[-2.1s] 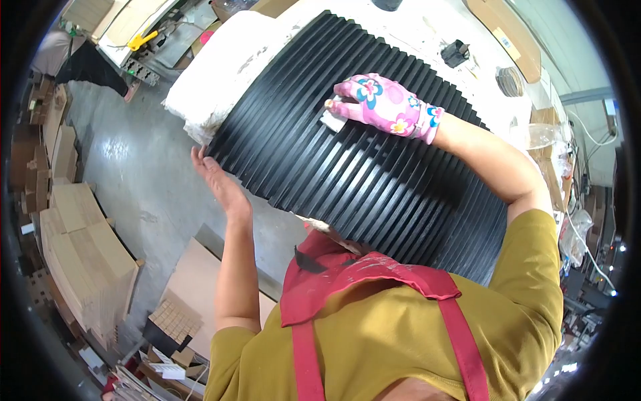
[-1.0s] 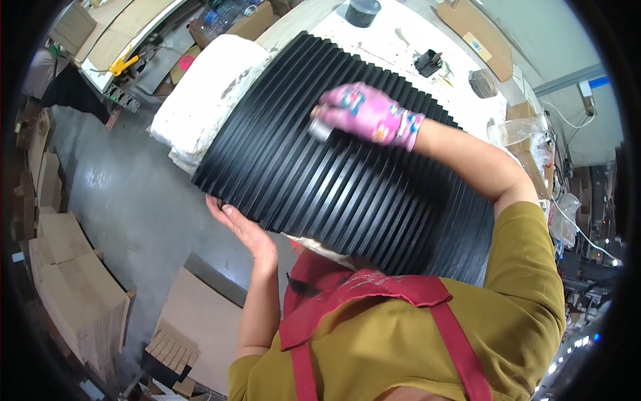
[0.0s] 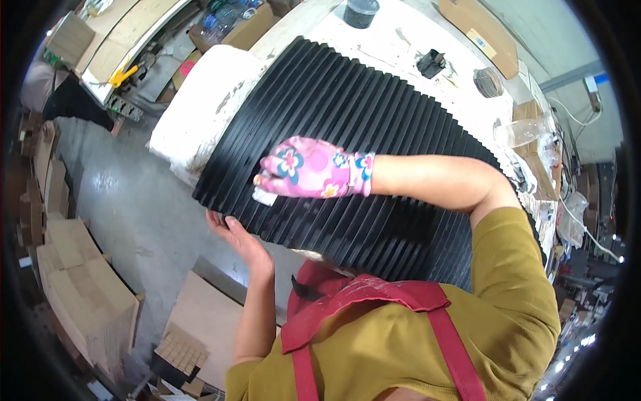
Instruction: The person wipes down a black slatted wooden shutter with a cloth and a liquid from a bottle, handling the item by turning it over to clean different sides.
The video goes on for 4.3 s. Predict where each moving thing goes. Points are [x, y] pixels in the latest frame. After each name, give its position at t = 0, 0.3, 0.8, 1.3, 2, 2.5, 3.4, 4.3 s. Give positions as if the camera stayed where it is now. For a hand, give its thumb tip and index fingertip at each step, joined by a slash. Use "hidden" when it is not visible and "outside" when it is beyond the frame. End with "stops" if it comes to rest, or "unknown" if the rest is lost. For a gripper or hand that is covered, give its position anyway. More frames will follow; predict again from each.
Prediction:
small grey sanding pad: [264, 195] [345, 63] [380, 53] hidden hidden [384, 45] stops
white cloth: [519, 172] [519, 172] [519, 172] [519, 172] [512, 177] [481, 280] [370, 102] [358, 123]
left hand: [226, 219]/[210, 208] [225, 220]/[208, 211] [224, 220]/[208, 208] [211, 221]/[199, 210] [229, 247]/[204, 229] [485, 261]/[484, 229] [288, 242]/[284, 238] [298, 250]/[295, 250]
right hand: [290, 183]/[266, 178] [360, 61]/[345, 50] [387, 44]/[389, 32] [369, 71]/[370, 62] [518, 174]/[518, 169] [483, 273]/[483, 256] [366, 99]/[375, 74] [349, 134]/[357, 105]

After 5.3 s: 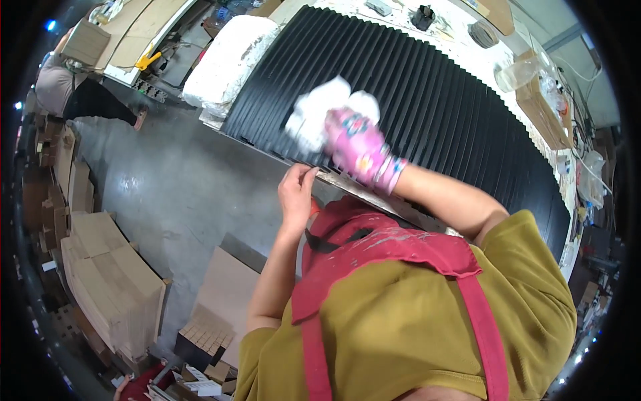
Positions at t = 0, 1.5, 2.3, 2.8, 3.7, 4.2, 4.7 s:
white cloth: [327, 113] [321, 22] [252, 67] [226, 126] [282, 55] [319, 6] [298, 37]
left hand: [310, 171]/[307, 168] [258, 154]/[217, 146] [270, 153]/[233, 145] [275, 152]/[236, 143] [246, 152]/[219, 143] [248, 149]/[217, 139] [265, 169]/[226, 145]
right hand: [326, 147]/[326, 127] [332, 17]/[340, 12] [275, 61]/[279, 55] [237, 128]/[239, 124] [298, 62]/[282, 55] [330, 21]/[332, 16] [312, 36]/[312, 27]

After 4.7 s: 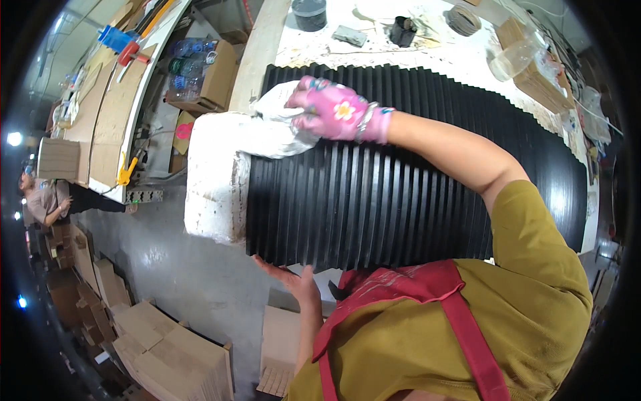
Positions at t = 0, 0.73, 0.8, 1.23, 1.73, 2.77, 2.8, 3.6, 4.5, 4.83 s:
white cloth: [280, 122] [313, 122] [316, 107] [316, 88] [324, 134] [360, 100] [359, 105] [321, 256] [391, 114] [428, 94]
left hand: [302, 266]/[254, 256] [329, 256]/[314, 237] [331, 256]/[315, 237] [327, 257]/[313, 236] [325, 254]/[310, 232] [363, 269]/[315, 260] [367, 264]/[319, 256] [360, 261]/[319, 256] [383, 277]/[382, 274] [401, 282]/[407, 273]
right hand: [296, 117]/[291, 101] [330, 120]/[325, 113] [335, 102]/[325, 99] [334, 71]/[333, 67] [331, 149]/[325, 152] [370, 119]/[364, 104] [372, 113]/[368, 96] [339, 250]/[332, 245] [416, 127]/[412, 105] [451, 112]/[449, 97]

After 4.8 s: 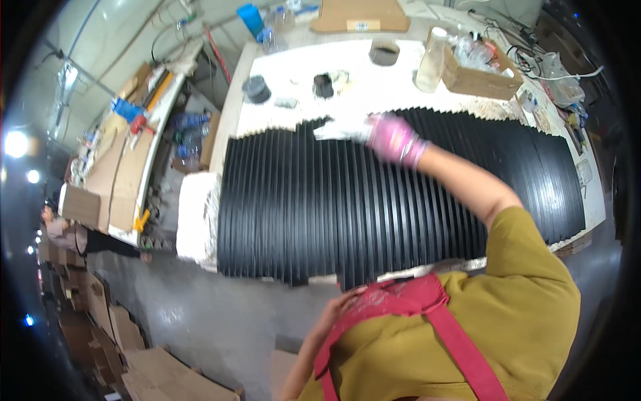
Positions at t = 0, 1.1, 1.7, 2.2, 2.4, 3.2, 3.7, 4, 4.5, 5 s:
white cloth: [349, 128] [390, 193] [328, 100] [397, 133] [408, 166] [398, 86] [436, 124] [396, 210] [371, 202] [463, 207]
left hand: [355, 297]/[362, 289] [367, 211]/[375, 189] [322, 104]/[317, 92] [379, 153]/[384, 132] [389, 176]/[403, 162] [404, 83]/[400, 74] [403, 126]/[410, 111] [404, 129]/[414, 113] [404, 127]/[413, 113] [464, 216]/[476, 181]
right hand: [373, 138]/[368, 126] [331, 276]/[330, 243] [329, 269]/[325, 240] [340, 261]/[341, 227] [342, 257]/[346, 226] [366, 253]/[379, 219] [437, 139]/[444, 123] [416, 250]/[412, 236] [382, 243]/[378, 224] [471, 225]/[480, 201]

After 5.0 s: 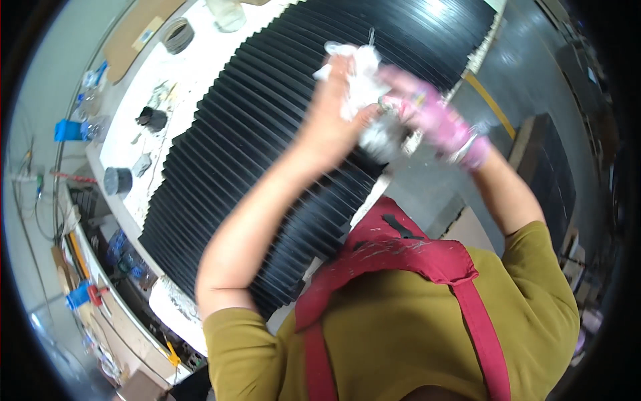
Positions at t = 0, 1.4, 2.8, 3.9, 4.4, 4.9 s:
white cloth: [361, 92] [268, 64] [268, 65] [283, 42] [241, 40] [277, 38]
left hand: [370, 99]/[350, 56] [282, 88]/[290, 76] [295, 87]/[293, 69] [289, 40]/[286, 29] [250, 25]/[242, 24] [288, 38]/[289, 29]
right hand: [387, 103]/[372, 70] [346, 184]/[329, 145] [345, 185]/[328, 139] [366, 105]/[368, 65] [378, 123]/[374, 88] unknown

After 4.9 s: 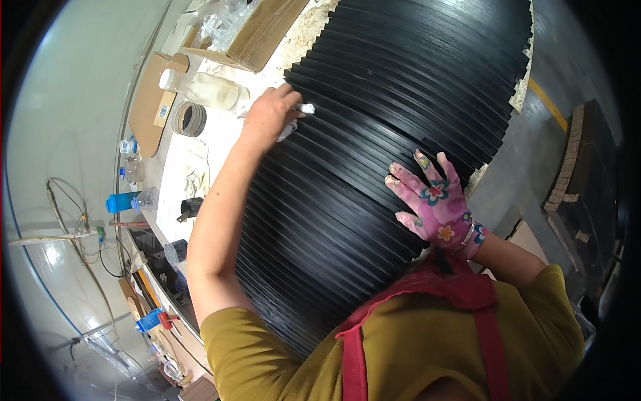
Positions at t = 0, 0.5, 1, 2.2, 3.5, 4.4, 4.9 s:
white cloth: [284, 116] [281, 114] [284, 106] [344, 123] [321, 62] [331, 60] [322, 56]
left hand: [296, 112]/[294, 102] [296, 111]/[292, 101] [295, 100]/[283, 87] [356, 132]/[362, 113] [330, 80]/[331, 70] [350, 77]/[351, 68] [333, 67]/[332, 61]

